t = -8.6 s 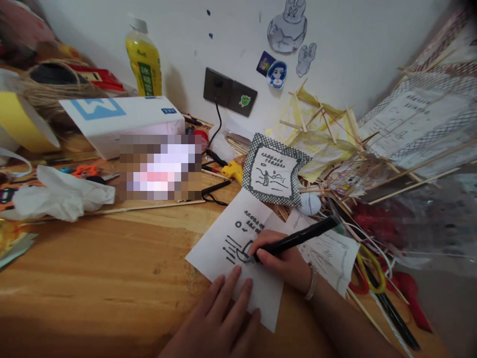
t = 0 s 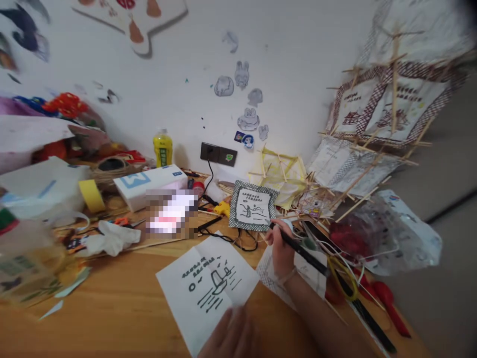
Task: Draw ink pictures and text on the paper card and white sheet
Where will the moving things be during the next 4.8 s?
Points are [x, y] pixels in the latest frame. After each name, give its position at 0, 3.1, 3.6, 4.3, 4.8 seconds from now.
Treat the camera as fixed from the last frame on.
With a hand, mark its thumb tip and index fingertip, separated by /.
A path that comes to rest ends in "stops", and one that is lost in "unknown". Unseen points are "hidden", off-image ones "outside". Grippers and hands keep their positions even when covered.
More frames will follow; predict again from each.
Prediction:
black marker pen: [300, 250] [257, 267] [263, 263] [262, 273] [267, 250]
white sheet with sailboat drawing: [209, 288] [220, 259] [233, 252] [245, 269] [250, 286]
right hand: [278, 223]/[272, 219] [254, 244]/[260, 236] [261, 241]/[266, 230] [244, 260]/[240, 248] [235, 255]/[231, 254]

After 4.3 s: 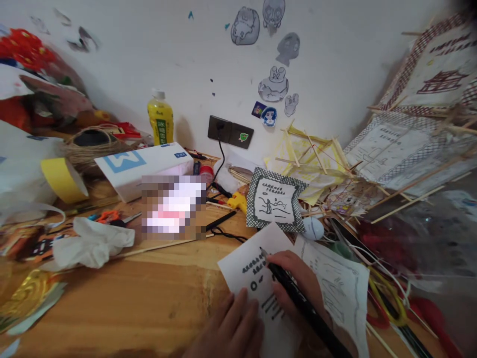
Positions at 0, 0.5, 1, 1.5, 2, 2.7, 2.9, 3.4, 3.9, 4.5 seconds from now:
black marker pen: [304, 306] [304, 268] [299, 272] stops
white sheet with sailboat drawing: [268, 282] [276, 306] stops
left hand: [260, 337]/[258, 322] [264, 355]/[262, 343] [267, 356]/[264, 343] [268, 357]/[264, 342] stops
right hand: [274, 280]/[267, 263] [258, 268]/[253, 266] [253, 277]/[250, 280] [251, 279]/[248, 281] [251, 279]/[248, 283] [251, 280]/[249, 285] [252, 280]/[249, 285] [253, 277]/[249, 282] [253, 279]/[250, 287] [255, 277]/[250, 282]

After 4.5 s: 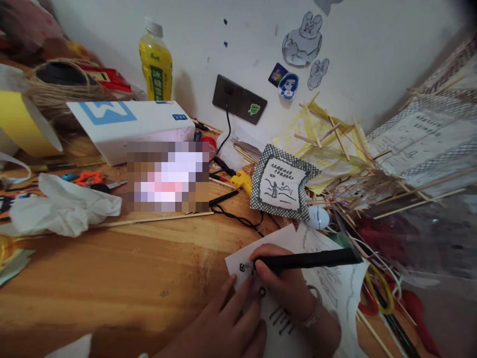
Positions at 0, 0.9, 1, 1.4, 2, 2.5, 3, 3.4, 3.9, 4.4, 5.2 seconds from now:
black marker pen: [303, 261] [305, 259] [304, 261] [303, 258] [307, 267] [305, 270] [305, 268] stops
left hand: [264, 341]/[260, 323] [264, 343]/[259, 324] [264, 344]/[260, 325] [264, 342]/[258, 321] [257, 324]/[255, 301] [259, 330]/[256, 302] [259, 332]/[255, 302] [259, 334]/[257, 303] [256, 331]/[257, 302] [256, 329]/[257, 300] [258, 325]/[254, 301]

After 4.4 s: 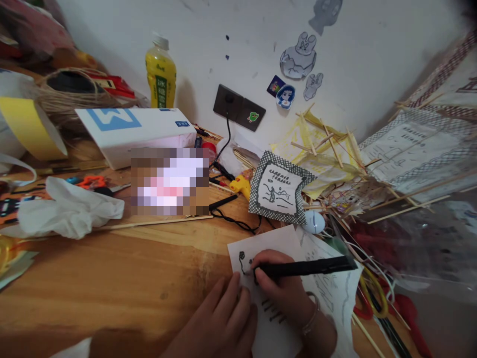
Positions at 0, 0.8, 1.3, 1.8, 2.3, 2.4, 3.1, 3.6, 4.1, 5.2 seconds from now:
black marker pen: [303, 267] [301, 269] [302, 266] [301, 264] [299, 262] [299, 262] [326, 263] [297, 262] [307, 272] [336, 281]
white sheet with sailboat drawing: [273, 291] [273, 291] [273, 291] [273, 291] [273, 291] [273, 291] [272, 280] [271, 279] [273, 281] [290, 290]
left hand: [254, 332]/[255, 303] [256, 328]/[252, 305] [254, 334]/[253, 306] [258, 335]/[253, 306] [253, 335]/[253, 308] [252, 334]/[253, 308] [222, 303]/[246, 283] [242, 260]/[241, 227] [230, 233]/[235, 227] [257, 237]/[254, 236]
right hand: [257, 269]/[251, 272] [255, 261]/[250, 260] [256, 263]/[251, 264] [257, 265]/[252, 266] [257, 266]/[253, 270] [258, 266]/[254, 270] [312, 228]/[307, 219] [299, 229]/[294, 216] [304, 235]/[300, 221] [285, 271]/[283, 273]

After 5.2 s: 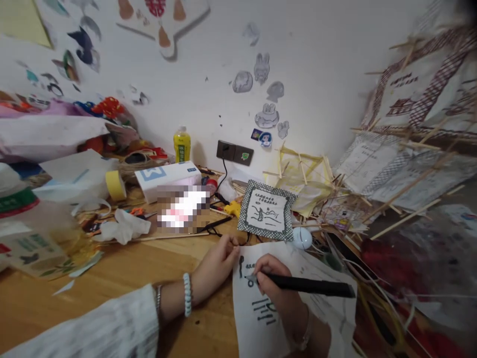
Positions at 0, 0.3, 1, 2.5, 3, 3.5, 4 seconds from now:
black marker pen: [302, 284] [298, 289] [292, 305] [300, 309] [302, 310] [301, 301] [294, 306]
left hand: [239, 248]/[239, 248] [234, 282]/[250, 274] [232, 288]/[251, 270] [235, 288]/[251, 270] [234, 289]/[251, 272] [235, 288]/[252, 271] [233, 286]/[253, 266]
right hand: [257, 275]/[256, 276] [253, 281]/[256, 286] [251, 286]/[248, 290] [253, 294]/[253, 304] [253, 296]/[254, 308] [255, 297]/[256, 309] [253, 288]/[250, 291]

